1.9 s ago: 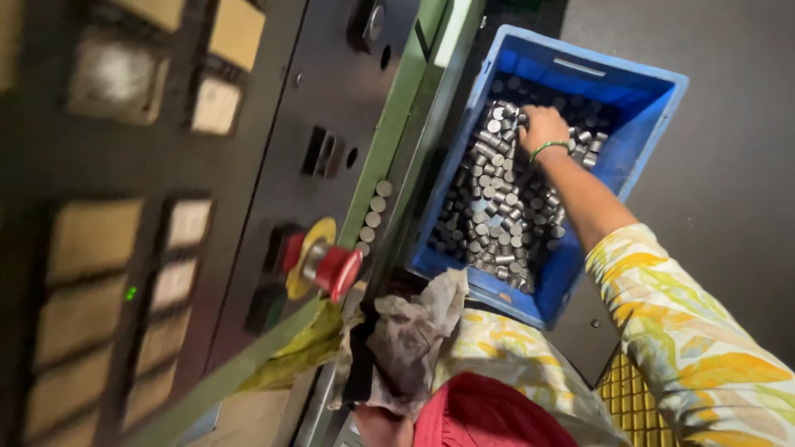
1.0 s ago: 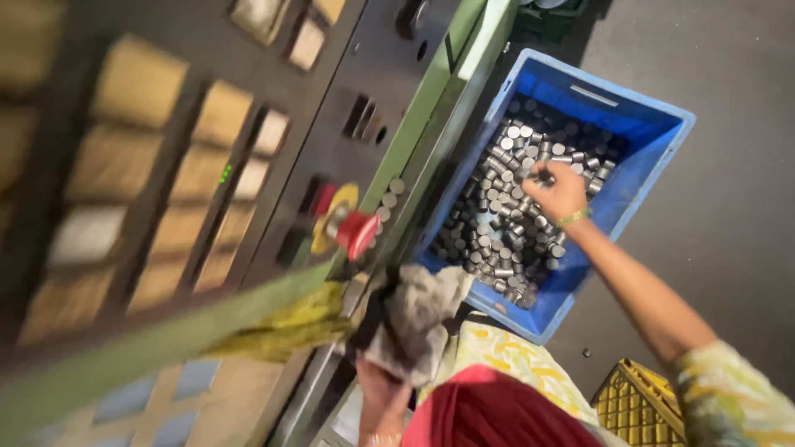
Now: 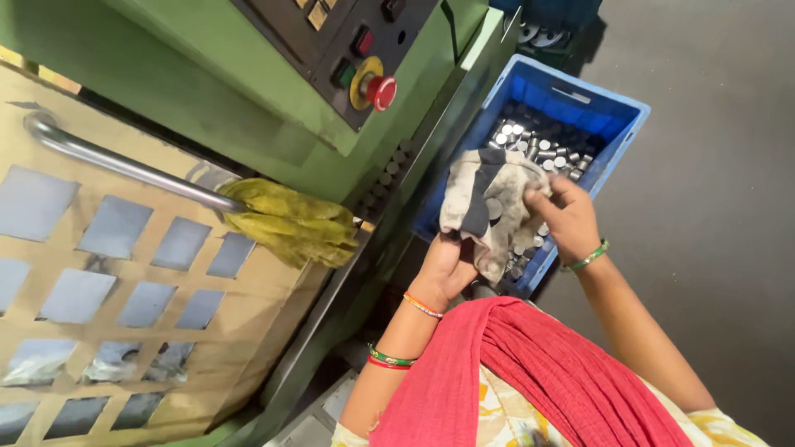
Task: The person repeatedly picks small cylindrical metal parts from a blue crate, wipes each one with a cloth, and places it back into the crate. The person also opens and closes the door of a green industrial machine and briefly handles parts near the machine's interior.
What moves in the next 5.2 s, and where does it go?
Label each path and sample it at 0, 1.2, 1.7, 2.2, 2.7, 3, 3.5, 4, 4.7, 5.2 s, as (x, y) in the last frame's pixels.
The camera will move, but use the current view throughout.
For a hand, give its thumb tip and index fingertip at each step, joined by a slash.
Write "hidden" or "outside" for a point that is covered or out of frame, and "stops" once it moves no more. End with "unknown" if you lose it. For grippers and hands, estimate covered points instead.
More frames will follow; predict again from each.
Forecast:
dirty white and black cloth: (491, 205) (473, 218) (469, 222) (461, 216) (459, 218) (466, 210) (455, 215) (456, 217) (466, 217) (450, 212)
small metal cylinder: (493, 209) hidden hidden hidden (484, 217) (477, 208) (478, 213) (481, 220) (497, 228) (506, 237)
left hand: (466, 214)/(481, 208) (461, 230)/(475, 222) (461, 231)/(470, 219) (455, 225)/(465, 216) (451, 235)/(461, 223) (446, 232)/(452, 221) (442, 229)/(447, 217) (460, 240)/(457, 227) (457, 232)/(464, 222) (457, 231)/(459, 224)
right hand: (532, 194)/(530, 186) (493, 206)/(499, 202) (485, 199)/(491, 194) (482, 217)/(488, 209) (492, 191)/(500, 187) (518, 189)/(529, 175) (486, 240)/(494, 206) (496, 230)/(498, 194) (502, 240)/(507, 201) (499, 237)/(505, 198)

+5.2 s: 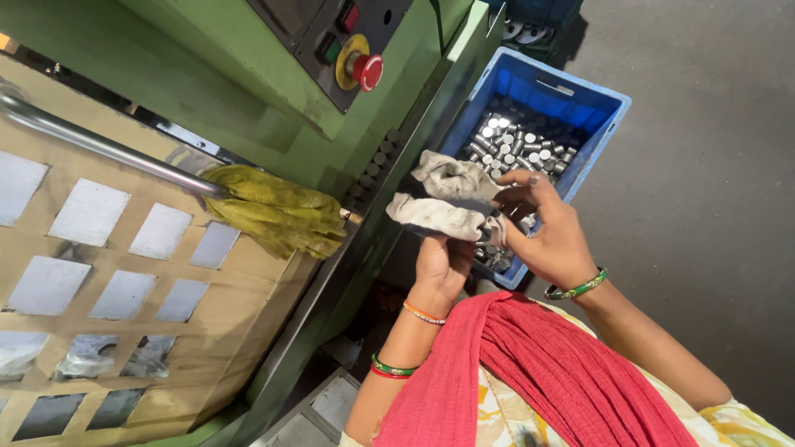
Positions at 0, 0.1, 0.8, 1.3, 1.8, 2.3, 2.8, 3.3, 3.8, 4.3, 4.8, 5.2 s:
dirty white and black cloth: (447, 199) (449, 198) (456, 199) (462, 201) (457, 205) (358, 268) (269, 422) (277, 382) (311, 323) (366, 262) stops
small metal cylinder: (507, 217) (509, 219) (522, 232) (524, 238) (504, 199) (480, 189) (386, 163) hidden hidden hidden (407, 163) (407, 163)
left hand: (454, 218)/(455, 211) (453, 219)/(452, 211) (460, 217)/(462, 211) (460, 217)/(461, 208) (458, 222)/(456, 210) (325, 303)/(335, 287) outside/(245, 431) (261, 436)/(264, 426) (286, 361)/(300, 358) (323, 285)/(335, 272) (332, 266)/(341, 256) (335, 264)/(344, 254)
right hand: (498, 219)/(504, 180) (497, 220)/(507, 179) (497, 242)/(504, 214) (504, 239)/(499, 216) (514, 210)/(536, 181) (496, 187)/(494, 171) (382, 171)/(380, 151) (366, 182)/(358, 159) (388, 182)/(378, 158) (495, 192)/(498, 184) (484, 163)/(489, 152) (481, 162)/(484, 151)

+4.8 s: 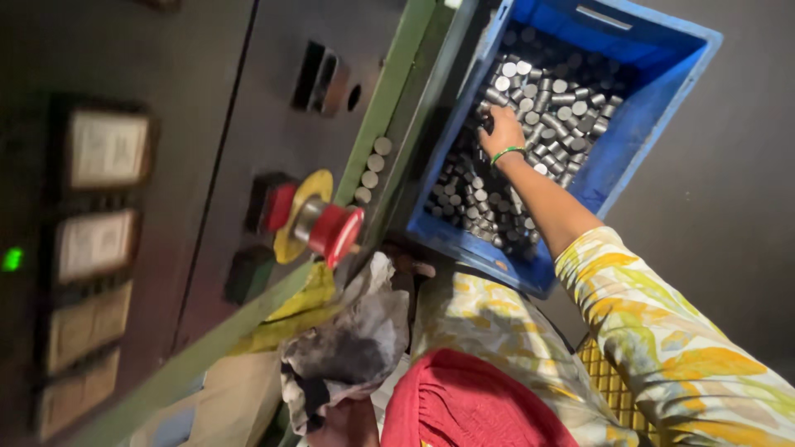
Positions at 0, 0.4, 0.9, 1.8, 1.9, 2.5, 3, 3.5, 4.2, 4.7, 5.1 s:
dirty white and black cloth: (345, 348) (343, 345) (340, 357) (346, 399) (350, 363) (456, 348) (450, 373) (411, 370) (406, 366) (418, 351) (411, 340)
small metal cylinder: hidden hidden hidden (454, 182) (456, 230) hidden hidden hidden hidden hidden hidden
left hand: (301, 384)/(312, 350) (304, 379)/(316, 346) (306, 387)/(317, 352) (299, 433)/(311, 389) (306, 401)/(323, 362) (426, 334)/(430, 311) (421, 348)/(422, 330) (414, 338)/(409, 325) (420, 344)/(412, 338) (425, 324)/(419, 311) (429, 328)/(425, 333)
right hand: (482, 131)/(488, 113) (477, 127)/(480, 110) (466, 142)/(474, 124) (452, 195)/(458, 177) (459, 247)/(461, 225) (509, 381)/(501, 330) (524, 388)/(520, 376) outside/(439, 416) (436, 404)/(433, 404) (436, 413)/(435, 406) (432, 379)/(441, 359)

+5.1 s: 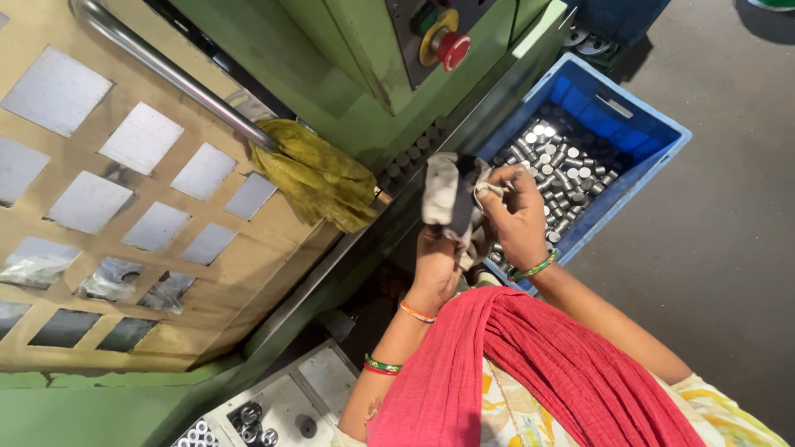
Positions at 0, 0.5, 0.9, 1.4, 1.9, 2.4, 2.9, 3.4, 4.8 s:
dirty white and black cloth: (456, 207) (453, 211) (464, 209) (445, 210) (445, 225) (443, 218) (445, 220) (433, 210) (355, 297)
small metal cylinder: hidden hidden (465, 207) (463, 214) (461, 220) hidden hidden hidden (444, 147)
left hand: (456, 236)/(455, 231) (454, 227)/(455, 215) (450, 222)/(456, 206) (440, 221)/(443, 207) (441, 223)/(445, 212) (442, 223)/(447, 215) (444, 226)/(447, 217) (436, 230)/(439, 223) (333, 326)/(315, 311)
right hand: (481, 198)/(490, 190) (471, 193)/(482, 190) (485, 197)/(498, 188) (473, 203)/(477, 193) (460, 199)/(461, 196) (458, 207)/(460, 201) (464, 207)/(463, 202) (469, 229)/(473, 201) (437, 158)/(438, 138)

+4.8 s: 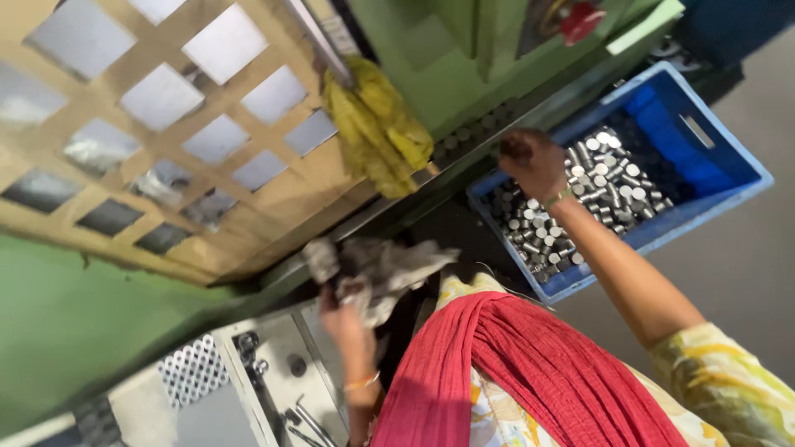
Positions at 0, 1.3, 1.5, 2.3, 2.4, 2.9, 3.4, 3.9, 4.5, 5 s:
dirty white and black cloth: (376, 273) hidden hidden hidden hidden outside stops
drilled metal bushing: hidden hidden hidden hidden hidden (219, 131) (230, 147) (285, 112) (256, 294) hidden
sliding machine door with handle: (186, 130) hidden hidden outside outside outside outside outside (26, 267) (26, 267)
right hand: (500, 156)/(507, 137) (559, 303)/(563, 297) (542, 337)/(549, 331) (446, 237)/(443, 228) (427, 224)/(422, 214) (284, 165)/(275, 148) (235, 154)/(221, 136) (283, 121)/(283, 111) (264, 296)/(248, 283) (135, 323)/(118, 328)

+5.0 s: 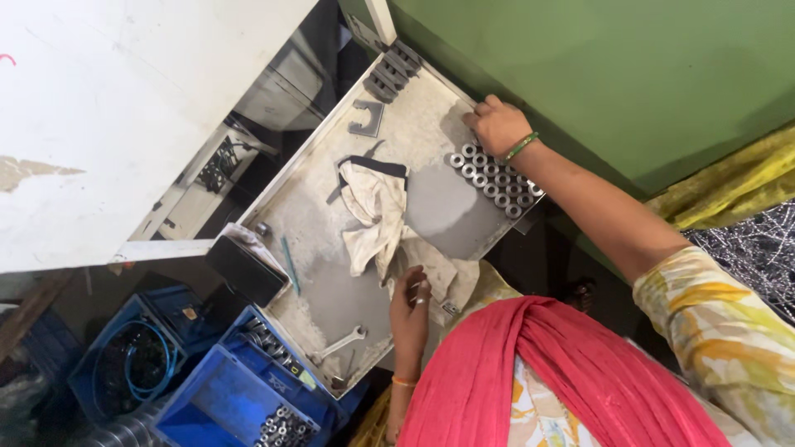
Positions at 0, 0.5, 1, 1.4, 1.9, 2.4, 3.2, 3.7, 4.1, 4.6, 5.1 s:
small metal cylinder: hidden hidden hidden hidden outside (712, 164) (661, 103) (651, 102) (660, 97) hidden hidden
steel lathe chuck: outside outside outside outside outside outside outside outside outside (733, 72) (737, 66)
left hand: (426, 284)/(421, 268) (416, 196)/(411, 181) (396, 223)/(389, 215) (533, 118)/(504, 104) outside (790, 7)/outside (665, 52)/(618, 47) (671, 60)/(623, 54) (666, 53)/(629, 55) (699, 49)/(687, 44) (725, 17)/(716, 12)
right hand: (476, 132)/(464, 119) (620, 297)/(614, 284) (769, 346)/(793, 344) (753, 340)/(780, 338) (787, 379)/outside (718, 174)/(715, 161) (670, 111)/(679, 95) (664, 100)/(660, 105) (667, 92)/(665, 105) (691, 94)/(695, 104) (688, 121)/(707, 121)

